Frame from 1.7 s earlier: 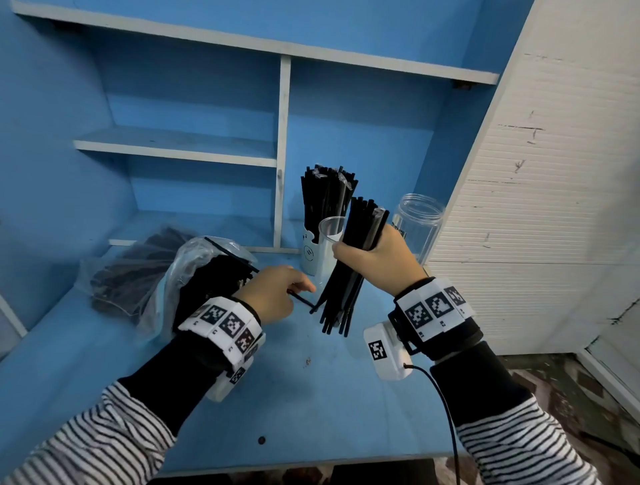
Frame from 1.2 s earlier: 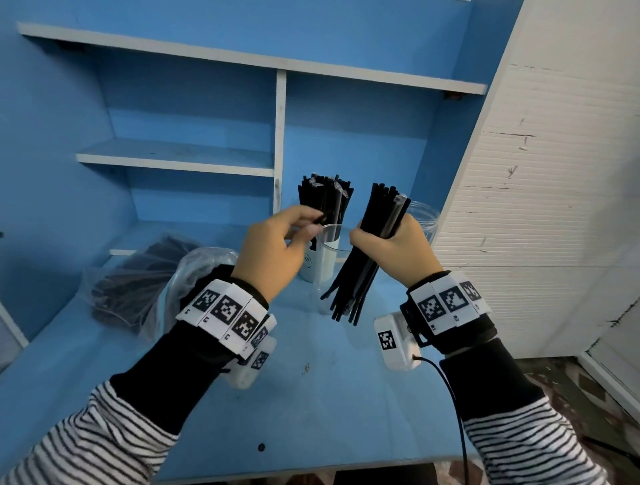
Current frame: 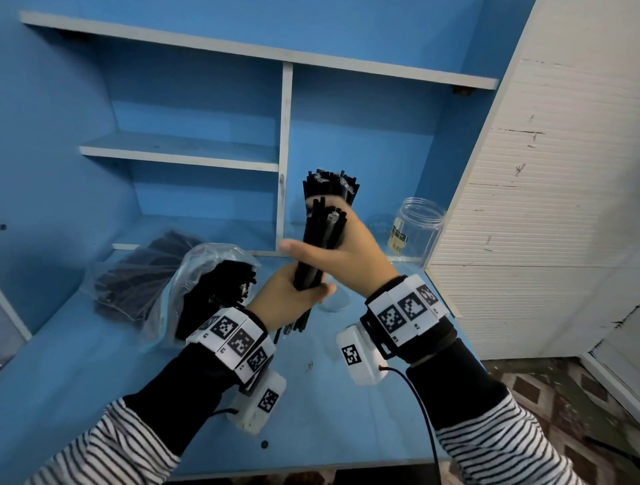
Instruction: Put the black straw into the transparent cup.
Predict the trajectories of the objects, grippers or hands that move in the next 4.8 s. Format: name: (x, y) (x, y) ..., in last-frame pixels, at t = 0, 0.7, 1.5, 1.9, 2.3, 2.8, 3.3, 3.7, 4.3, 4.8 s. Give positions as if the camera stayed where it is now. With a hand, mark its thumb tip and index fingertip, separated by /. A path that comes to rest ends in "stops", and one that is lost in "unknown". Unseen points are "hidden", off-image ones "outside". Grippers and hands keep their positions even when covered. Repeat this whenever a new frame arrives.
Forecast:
bundle of black straws: (314, 263) (298, 281) (387, 150) (358, 214) (342, 252) (325, 260) stops
clear plastic bag of black straws: (172, 286) (172, 286) (172, 286) (172, 286) (172, 286) (172, 286) (181, 296) (171, 288) (155, 282) (139, 287)
left hand: (337, 282)/(325, 281) (326, 274)/(318, 291) (363, 261)/(323, 211) (356, 264)/(336, 235) (356, 263)/(335, 232) (291, 247)/(287, 235) (185, 284)/(210, 257) (168, 257)/(185, 247) (166, 244)/(180, 232) (161, 248)/(174, 235)
right hand: (282, 242)/(308, 209) (285, 242)/(308, 182) (371, 125)/(386, 138) (343, 193)/(363, 199) (333, 224)/(350, 209) (317, 222)/(309, 219) (202, 295)/(201, 278) (181, 304)/(186, 272) (169, 292)/(171, 282) (178, 286)/(168, 279)

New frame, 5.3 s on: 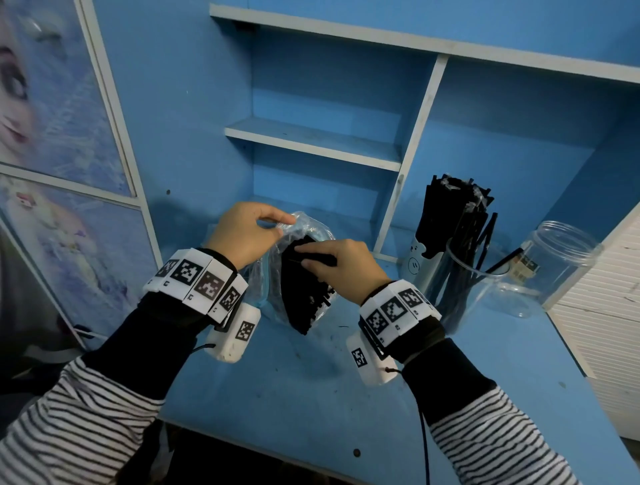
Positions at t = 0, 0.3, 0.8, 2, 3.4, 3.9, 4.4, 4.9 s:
bundle of black straws: (308, 256) (332, 264) (379, 284) (366, 235) (402, 292) (422, 282) (548, 210) (539, 203)
left hand: (284, 225)/(295, 219) (292, 238)/(304, 223) (379, 304)/(378, 288) (404, 241)/(386, 249) (437, 297)/(429, 289) (460, 305)/(446, 314) (515, 288)/(468, 216) (495, 291)/(462, 239)
right hand: (305, 261)/(295, 246) (345, 273)/(332, 258) (389, 295)/(374, 275) (435, 225)/(442, 227) (423, 228)/(407, 223) (415, 269)/(437, 214) (544, 174)/(548, 188) (545, 169)/(564, 184)

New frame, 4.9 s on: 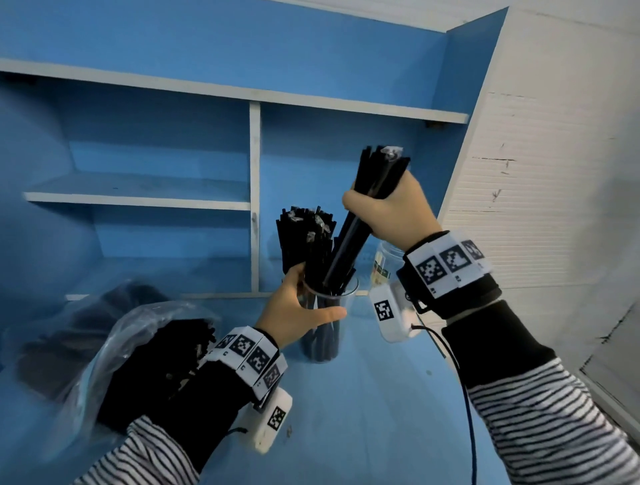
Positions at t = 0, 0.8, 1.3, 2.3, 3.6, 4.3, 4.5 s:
bundle of black straws: (358, 225) (326, 287) (324, 293) stops
bundle of black straws: hidden hidden hidden hidden hidden (165, 325) (187, 328)
clear plastic bag of black straws: (118, 355) (118, 355) (118, 355) (116, 370) (109, 359) (130, 357) (112, 355)
left hand: (346, 311)/(318, 265) (343, 311)/(316, 262) (346, 316)/(307, 254) (117, 350)/(146, 321) (110, 317)/(140, 284) (118, 316)/(136, 288) (174, 339)/(199, 284)
right hand: (348, 198)/(368, 207) (318, 243)/(320, 238) (320, 245)/(310, 232) (186, 373)/(179, 364) (141, 348)/(128, 333) (179, 338)/(168, 322) (212, 337)/(197, 321)

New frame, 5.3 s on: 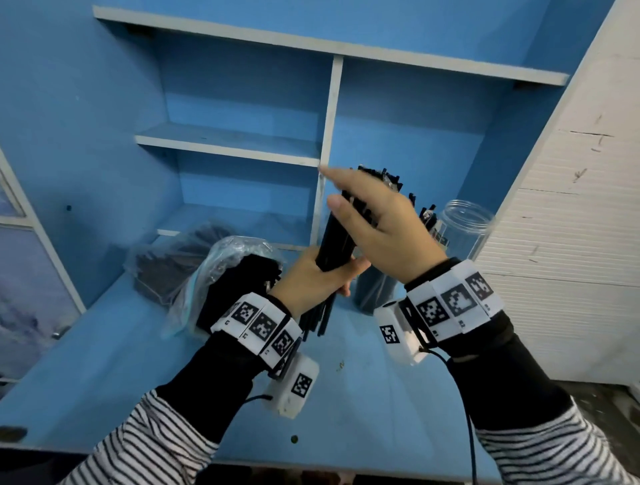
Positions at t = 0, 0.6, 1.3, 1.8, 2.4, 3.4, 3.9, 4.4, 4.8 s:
bundle of black straws: (331, 260) (326, 278) (408, 194) (433, 175) (393, 234) (382, 247) stops
clear plastic bag of black straws: (205, 277) (205, 277) (205, 277) (205, 277) (205, 277) (205, 277) (217, 287) (206, 279) (201, 279)
left hand: (365, 261)/(352, 279) (358, 289)/(344, 300) (407, 267)/(373, 217) (409, 266)/(377, 225) (405, 266)/(375, 225) (366, 260)/(358, 218) (241, 256)/(255, 236) (205, 256)/(226, 231) (202, 253)/(220, 227)
right hand: (333, 198)/(324, 170) (318, 237)/(346, 169) (386, 174)/(401, 186) (425, 149)/(441, 159) (384, 207)/(401, 170) (369, 201)/(362, 175) (263, 282)/(248, 281) (214, 299)/(207, 266) (221, 286)/(204, 272)

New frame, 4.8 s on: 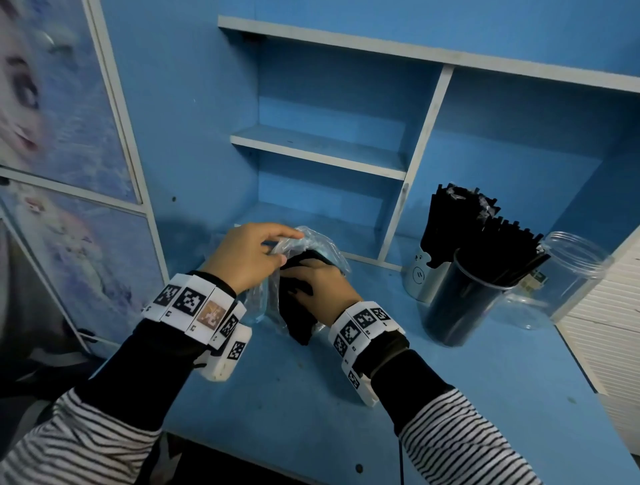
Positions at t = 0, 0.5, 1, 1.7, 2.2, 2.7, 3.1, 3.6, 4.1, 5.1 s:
bundle of black straws: hidden hidden (321, 268) (399, 271) (408, 305) (401, 312) (426, 293) (484, 258) (547, 205) (484, 267)
left hand: (284, 257)/(304, 233) (289, 258)/(309, 233) (291, 264)/(308, 236) (419, 293)/(401, 285) (449, 309)/(440, 313) (441, 332)/(423, 339) (481, 320)/(473, 331) (509, 320)/(492, 275) (497, 305)/(470, 250) (491, 304)/(466, 250)
right hand: (293, 290)/(279, 273) (298, 282)/(290, 265) (319, 277)/(310, 263) (422, 276)/(403, 252) (431, 244)/(410, 232) (422, 254)/(403, 242) (437, 280)/(442, 250) (478, 238)/(482, 243) (554, 165)/(552, 179) (517, 198)/(551, 148)

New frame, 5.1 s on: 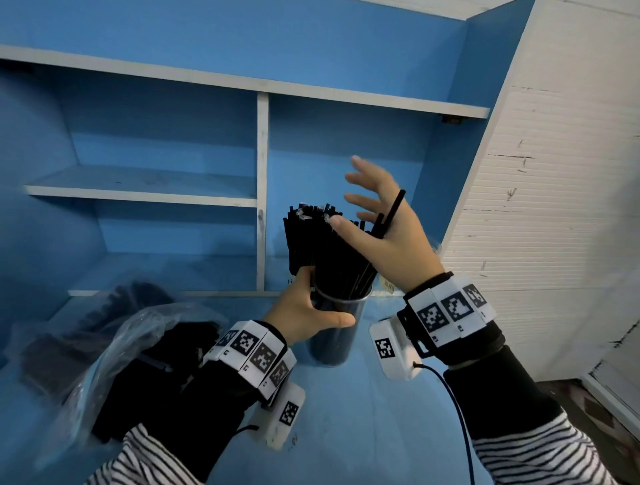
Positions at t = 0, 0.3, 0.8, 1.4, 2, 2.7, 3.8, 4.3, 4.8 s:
bundle of black straws: (342, 280) (341, 287) (337, 294) (337, 294) (337, 294) (337, 294) hidden hidden hidden
bundle of black straws: hidden hidden hidden hidden hidden hidden (226, 323) (267, 306) (275, 339)
clear plastic bag of black straws: (118, 360) (118, 360) (118, 360) (118, 360) (98, 373) (78, 373) (53, 395) stops
left hand: (352, 316)/(326, 267) (353, 316)/(324, 269) (353, 315)/(327, 269) (264, 315)/(279, 300) (115, 337)/(145, 315) (120, 311)/(139, 287) (232, 357)/(243, 299) (295, 301)/(287, 317) (305, 351)/(292, 360)
right hand: (334, 218)/(352, 167) (322, 246)/(334, 208) (338, 238)/(327, 213) (281, 267)/(266, 258) (159, 359)/(138, 359) (140, 356)/(118, 353) (256, 331)/(223, 320) (257, 269)/(267, 192) (264, 294)/(237, 269)

